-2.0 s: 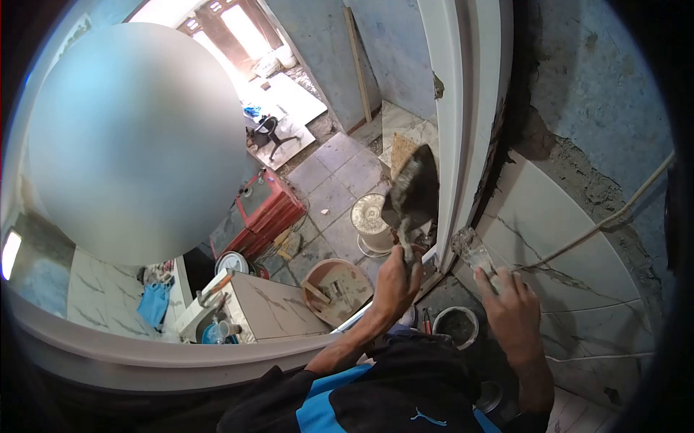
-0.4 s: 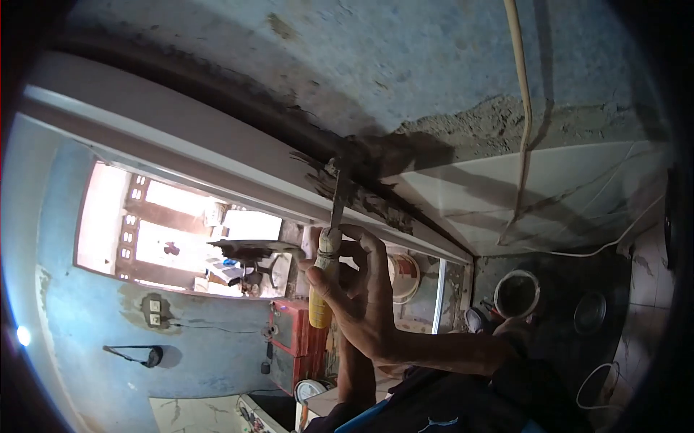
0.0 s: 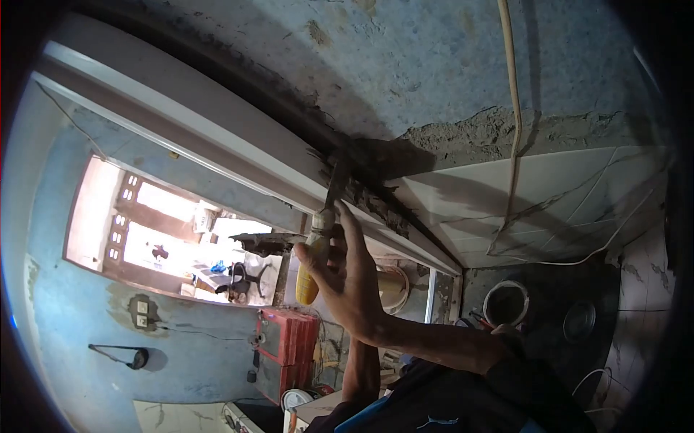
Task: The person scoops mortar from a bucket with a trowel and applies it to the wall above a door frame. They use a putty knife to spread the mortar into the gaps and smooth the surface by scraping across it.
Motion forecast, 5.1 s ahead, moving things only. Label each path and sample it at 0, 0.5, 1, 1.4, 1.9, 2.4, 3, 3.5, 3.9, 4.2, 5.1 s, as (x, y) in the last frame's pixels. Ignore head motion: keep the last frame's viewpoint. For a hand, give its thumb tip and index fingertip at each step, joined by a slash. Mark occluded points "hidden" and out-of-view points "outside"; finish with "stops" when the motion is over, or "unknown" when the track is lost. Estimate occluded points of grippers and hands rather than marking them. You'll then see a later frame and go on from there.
putty knife with yellow handle: (322, 225) (309, 223) (339, 229) (411, 201) (387, 151) (356, 127) (331, 127) (377, 130) (360, 135) (356, 111) (348, 135)
right hand: (301, 256)/(333, 209) (282, 244)/(311, 221) (330, 258)/(347, 202) (417, 221)/(404, 195) (400, 165)/(394, 143) (366, 128)/(375, 110) (326, 119)/(340, 98) (386, 127)/(398, 110) (368, 133)/(377, 115) (373, 105)/(385, 97) (352, 135)/(362, 118)

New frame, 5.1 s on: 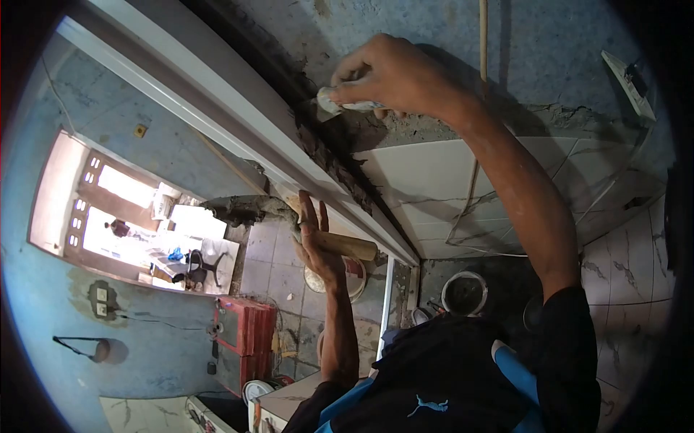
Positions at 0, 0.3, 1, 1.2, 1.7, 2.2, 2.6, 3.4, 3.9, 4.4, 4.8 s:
pointed trowel with wooden handle: (258, 208) (257, 209) (258, 208) (259, 209) (262, 209) (318, 271) (352, 287) (392, 282) (273, 265) (260, 213) (257, 212)
putty knife with yellow handle: (331, 101) (307, 87) (371, 111) (363, 104) (386, 104) (395, 264) (395, 278) (464, 269) (434, 212) (293, 169) (270, 160)
left hand: (302, 228)/(300, 198) (300, 228)/(300, 197) (303, 227)/(299, 197) (304, 226)/(297, 198) (303, 226)/(299, 197) (360, 297)/(362, 297) (392, 319)/(387, 326) (425, 316)/(418, 319) (327, 269)/(320, 258) (312, 219)/(304, 208) (329, 227)/(315, 217)
right hand: (337, 98)/(344, 88) (303, 82)/(319, 74) (388, 109)/(388, 92) (372, 102)/(379, 91) (405, 112)/(405, 98) (429, 278)/(403, 265) (426, 287)/(394, 282) (483, 286)/(469, 268) (451, 218)/(431, 230) (282, 193)/(302, 148) (246, 184)/(284, 136)

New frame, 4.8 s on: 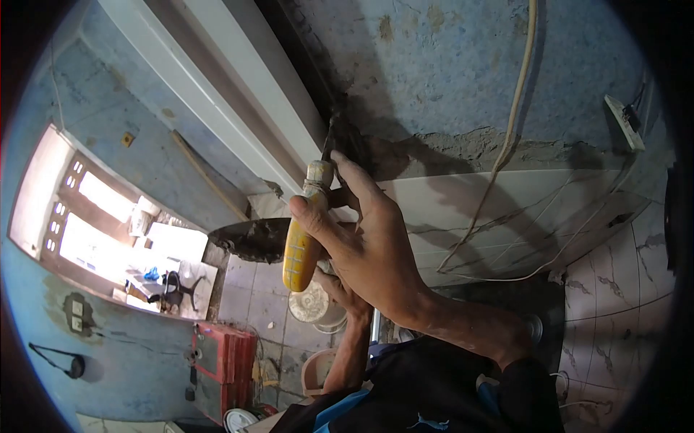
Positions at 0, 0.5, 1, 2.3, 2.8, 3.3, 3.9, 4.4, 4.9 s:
pointed trowel with wooden handle: (265, 239) (273, 236) (285, 231) (282, 236) stops
putty knife with yellow handle: (317, 184) (311, 191) (330, 203) (394, 102) (352, 68) (412, 79) (404, 133) (409, 177) (418, 205)
left hand: (342, 258)/(326, 247) (342, 258)/(336, 247) (342, 262)/(329, 246) (331, 253)/(319, 231) stops
right hand: (295, 208)/(326, 160) (298, 207)/(324, 166) (323, 220)/(328, 188) (403, 104)/(407, 94) (358, 60)/(385, 58) (423, 82)/(432, 82) (414, 145)/(418, 134) (417, 188)/(416, 183) (425, 216)/(423, 207)

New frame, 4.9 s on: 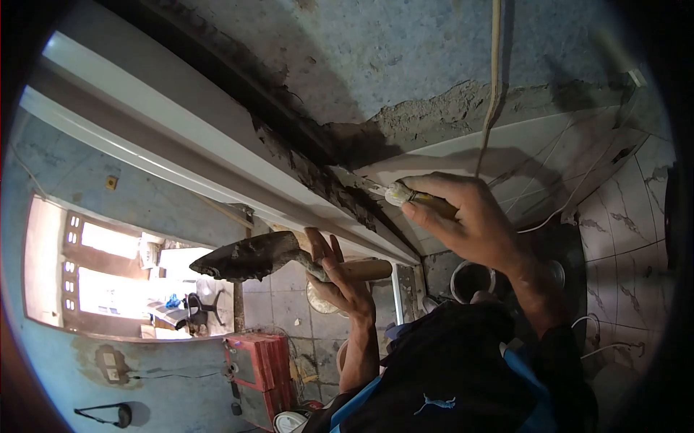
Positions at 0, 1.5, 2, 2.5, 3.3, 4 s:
pointed trowel with wooden handle: (266, 254) (364, 285) (369, 289) (377, 280) (277, 306) hidden
putty knife with yellow handle: (398, 195) (441, 293) (407, 300) (425, 288) (435, 256) (333, 239)
left hand: (324, 261)/(304, 240) (388, 318)/(389, 317) (396, 322)/(391, 323) (402, 320)/(396, 321) (329, 311)/(328, 300) unknown
right hand: (408, 207)/(406, 194) (451, 312)/(441, 290) (427, 315)/(406, 296) (449, 306)/(425, 290) (443, 278)/(434, 253) (329, 281)/(341, 224)

